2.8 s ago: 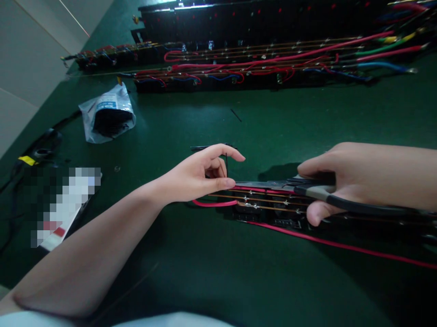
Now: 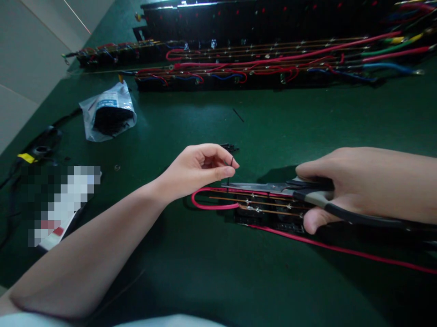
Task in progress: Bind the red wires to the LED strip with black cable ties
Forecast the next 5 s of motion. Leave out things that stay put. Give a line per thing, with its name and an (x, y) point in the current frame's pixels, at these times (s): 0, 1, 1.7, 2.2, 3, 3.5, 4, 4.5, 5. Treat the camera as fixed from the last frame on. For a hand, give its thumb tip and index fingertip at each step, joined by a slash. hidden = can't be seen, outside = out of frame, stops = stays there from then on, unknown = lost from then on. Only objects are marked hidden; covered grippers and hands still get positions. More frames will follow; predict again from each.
scissors with black and grey handles: (288, 189) (288, 192) (288, 171) (291, 144) (295, 143) stops
black LED strip with red wires: (330, 223) (330, 223) (330, 223) (330, 223) (339, 221) (328, 214) (298, 196) (303, 197) (293, 196)
black cable tie: (231, 169) (229, 176) (225, 158) hidden hidden hidden hidden hidden hidden
left hand: (241, 171)/(236, 168) (239, 187)/(258, 167) (225, 148)/(230, 158) (240, 179)/(250, 191) (217, 160)/(227, 162) (217, 164)/(230, 173) (255, 202)/(242, 180) (241, 178)/(235, 175) (259, 208)/(243, 178)
right hand: (290, 218)/(312, 199) (290, 220)/(310, 200) (277, 190)/(310, 186) (302, 155)/(308, 153) (322, 238)/(305, 209) (289, 224)/(285, 209) (278, 198)/(279, 196) (328, 208)/(322, 196) (295, 218)/(291, 193)

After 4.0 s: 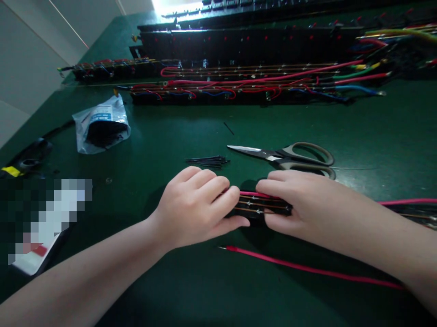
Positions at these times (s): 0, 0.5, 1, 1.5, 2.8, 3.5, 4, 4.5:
black LED strip with red wires: (283, 208) (288, 208) (278, 207) (262, 206) (248, 206) stops
left hand: (244, 214)/(232, 192) (230, 190)/(225, 186) (249, 220)/(233, 190) (247, 217)/(226, 192) (232, 203)/(225, 198) (233, 205)/(226, 198) (205, 158)/(209, 160) (211, 167)/(210, 173)
right hand: (266, 208)/(268, 207) (313, 217)/(307, 205) (283, 229)/(278, 204) (263, 207)/(265, 203) (259, 215)/(264, 205) (251, 214)/(264, 204) stops

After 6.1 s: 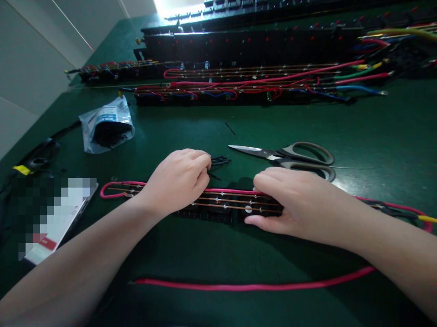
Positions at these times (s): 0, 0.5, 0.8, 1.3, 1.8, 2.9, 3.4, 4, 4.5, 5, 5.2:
black cable tie: (214, 176) (216, 177) (217, 177) hidden hidden (250, 186) (252, 182) (251, 185) (251, 187) (248, 187) (252, 187)
left hand: (205, 167)/(209, 171) (213, 167)/(215, 165) (215, 168)/(217, 166) (241, 201)/(251, 182) (240, 204)/(252, 192) (241, 205)/(251, 196) (242, 208)/(248, 183) (240, 208)/(243, 185) (235, 193)/(235, 195) (235, 193)/(235, 196) (242, 204)/(241, 188)
right hand: (250, 214)/(265, 202) (250, 214)/(264, 202) (250, 214)/(264, 202) (250, 214)/(259, 201) (251, 196)/(258, 200) (252, 178)/(249, 182) (255, 171)/(255, 172) (258, 170)/(256, 173) (256, 174)/(254, 173) (249, 189)/(251, 187) (254, 179)/(255, 180)

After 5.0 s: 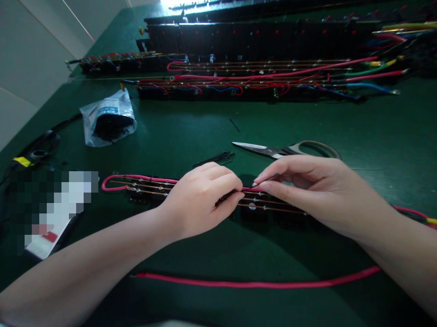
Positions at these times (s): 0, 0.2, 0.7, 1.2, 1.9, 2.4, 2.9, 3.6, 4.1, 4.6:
black cable tie: (253, 185) (258, 185) (256, 188) (251, 199) (248, 197) hidden hidden (247, 189) (246, 187) (244, 184)
left hand: (240, 191)/(239, 194) (246, 203)/(246, 186) (238, 202)/(237, 190) (238, 202)/(232, 194) (238, 201)/(228, 193) (237, 193)/(229, 185) (213, 185)/(229, 182) (239, 201)/(241, 190) (239, 203)/(239, 190) (237, 196)/(244, 172)
right hand: (255, 187)/(256, 186) (261, 177)/(261, 179) (260, 188)/(261, 189) (259, 203)/(260, 209) (257, 204)/(253, 211) (255, 198)/(252, 205) (254, 199)/(251, 206) (256, 198)/(249, 205) (256, 201)/(250, 210) (254, 198)/(247, 206)

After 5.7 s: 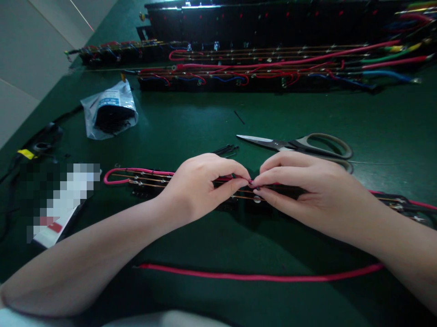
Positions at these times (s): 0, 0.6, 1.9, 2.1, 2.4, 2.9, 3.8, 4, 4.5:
left hand: (241, 177)/(248, 181) (243, 180)/(247, 183) (250, 186)/(247, 183) (245, 181)/(247, 183) (237, 177)/(246, 181) (237, 180)/(249, 182) stops
right hand: (260, 187)/(251, 190) (256, 187)/(252, 188) (255, 187)/(255, 188) (256, 186)/(255, 188) (260, 186)/(251, 189) (264, 184)/(250, 191) (265, 184)/(257, 194) (267, 183)/(259, 195) (267, 183)/(261, 195)

